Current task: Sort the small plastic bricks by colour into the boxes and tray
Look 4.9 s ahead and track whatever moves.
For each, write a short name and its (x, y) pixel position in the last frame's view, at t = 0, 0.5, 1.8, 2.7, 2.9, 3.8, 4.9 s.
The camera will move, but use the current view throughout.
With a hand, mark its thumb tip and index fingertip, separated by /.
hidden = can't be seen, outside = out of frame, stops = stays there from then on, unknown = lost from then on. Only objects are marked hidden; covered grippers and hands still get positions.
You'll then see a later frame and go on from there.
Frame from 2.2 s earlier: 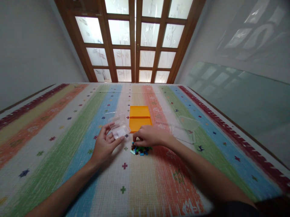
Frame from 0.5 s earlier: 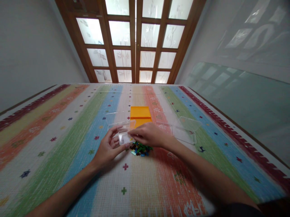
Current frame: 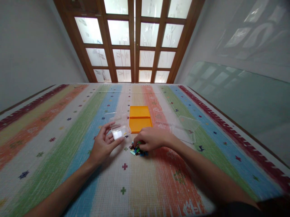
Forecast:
small clear plastic box with hinged lid: (120, 130) (120, 129) (121, 129) (121, 129) (121, 129) (128, 136) (123, 131)
left hand: (124, 137)/(115, 124) (124, 137)/(115, 124) (124, 138)/(115, 124) (124, 138)/(115, 124) (125, 138)/(116, 125) (130, 147)/(124, 129) (126, 140)/(110, 116)
right hand: (141, 147)/(134, 149) (142, 144)/(136, 146) (141, 144)/(139, 144) (135, 149)/(138, 143) (137, 147)/(139, 142) (135, 138)/(132, 136) (141, 145)/(137, 147)

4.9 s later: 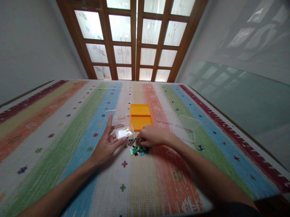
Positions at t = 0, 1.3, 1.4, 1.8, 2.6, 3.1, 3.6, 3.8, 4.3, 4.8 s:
pile of small multicoloured bricks: (139, 148) (138, 150) (138, 150) (138, 150) (135, 153) stops
left hand: (126, 138)/(110, 113) (126, 138)/(117, 119) (126, 138)/(116, 119) (125, 138)/(116, 120) (127, 139)/(119, 121) (128, 141)/(121, 123) (125, 136)/(116, 121) stops
right hand: (141, 143)/(136, 145) (138, 146)/(133, 148) (138, 146)/(133, 148) (138, 147)/(134, 149) (136, 134)/(132, 133) (135, 131)/(133, 129) (134, 148)/(132, 150) stops

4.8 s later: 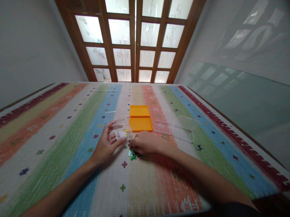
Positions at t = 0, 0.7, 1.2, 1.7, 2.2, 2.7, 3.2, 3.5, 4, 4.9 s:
small clear plastic box with hinged lid: (122, 130) (122, 129) (121, 129) (128, 134) (125, 132) stops
pile of small multicoloured bricks: (135, 154) (135, 154) (135, 154) (135, 154) (135, 154) (135, 154) (138, 150) stops
left hand: (125, 137)/(117, 122) (125, 137)/(117, 122) (125, 137)/(116, 122) (131, 144)/(123, 127) (129, 141)/(120, 126) (128, 140)/(118, 126) (127, 140)/(119, 126) (127, 140)/(118, 126) (127, 140)/(119, 126) (129, 142)/(121, 126)
right hand: (134, 149)/(134, 151) (133, 148)/(133, 150) (132, 148)/(132, 147) (136, 132)/(135, 131) (140, 132)/(139, 133) (143, 144)/(140, 145) (141, 145)/(140, 145) (141, 145)/(142, 146) (144, 146)/(142, 146) (133, 137)/(131, 138)

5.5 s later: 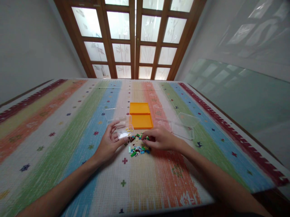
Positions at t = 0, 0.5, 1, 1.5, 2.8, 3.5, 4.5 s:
small clear plastic box with hinged lid: (125, 129) (123, 128) (122, 126) (122, 126) (123, 128) (125, 129) (135, 138)
left hand: (129, 138)/(120, 123) (127, 136)/(118, 122) (126, 134)/(118, 120) (125, 134)/(116, 120) (126, 137)/(117, 121) (128, 138)/(120, 122) (137, 149)/(130, 131)
right hand: (144, 142)/(141, 143) (143, 152)/(142, 149) (146, 153)/(147, 151) (145, 149)/(143, 151) (146, 151)/(145, 153) (143, 143)/(141, 143) (143, 143)/(140, 144)

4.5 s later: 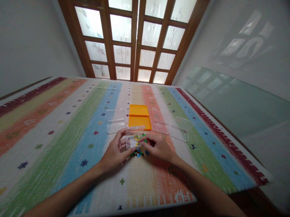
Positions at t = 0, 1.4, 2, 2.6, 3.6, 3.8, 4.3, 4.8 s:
small clear plastic box with hinged lid: (135, 138) (126, 131) stops
left hand: (136, 148)/(131, 132) (129, 139)/(122, 125) stops
right hand: (142, 143)/(139, 144) (143, 154)/(137, 152) (140, 157)/(137, 153) (138, 158)/(137, 155) (136, 159)/(135, 159) (136, 158)/(136, 159) stops

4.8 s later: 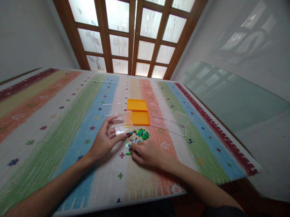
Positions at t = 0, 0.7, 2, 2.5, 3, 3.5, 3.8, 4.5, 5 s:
small clear plastic box with hinged lid: (123, 125) (124, 125) (133, 135) (125, 127) stops
left hand: (126, 134)/(118, 119) (126, 134)/(119, 119) (134, 145)/(128, 128) (128, 136)/(121, 120) (127, 134)/(120, 119) stops
right hand: (133, 151)/(134, 153) (135, 152)/(133, 153) (141, 139)/(137, 139) (146, 137)/(143, 136) (145, 139)/(142, 139) (144, 140)/(141, 139) (145, 138)/(141, 137) stops

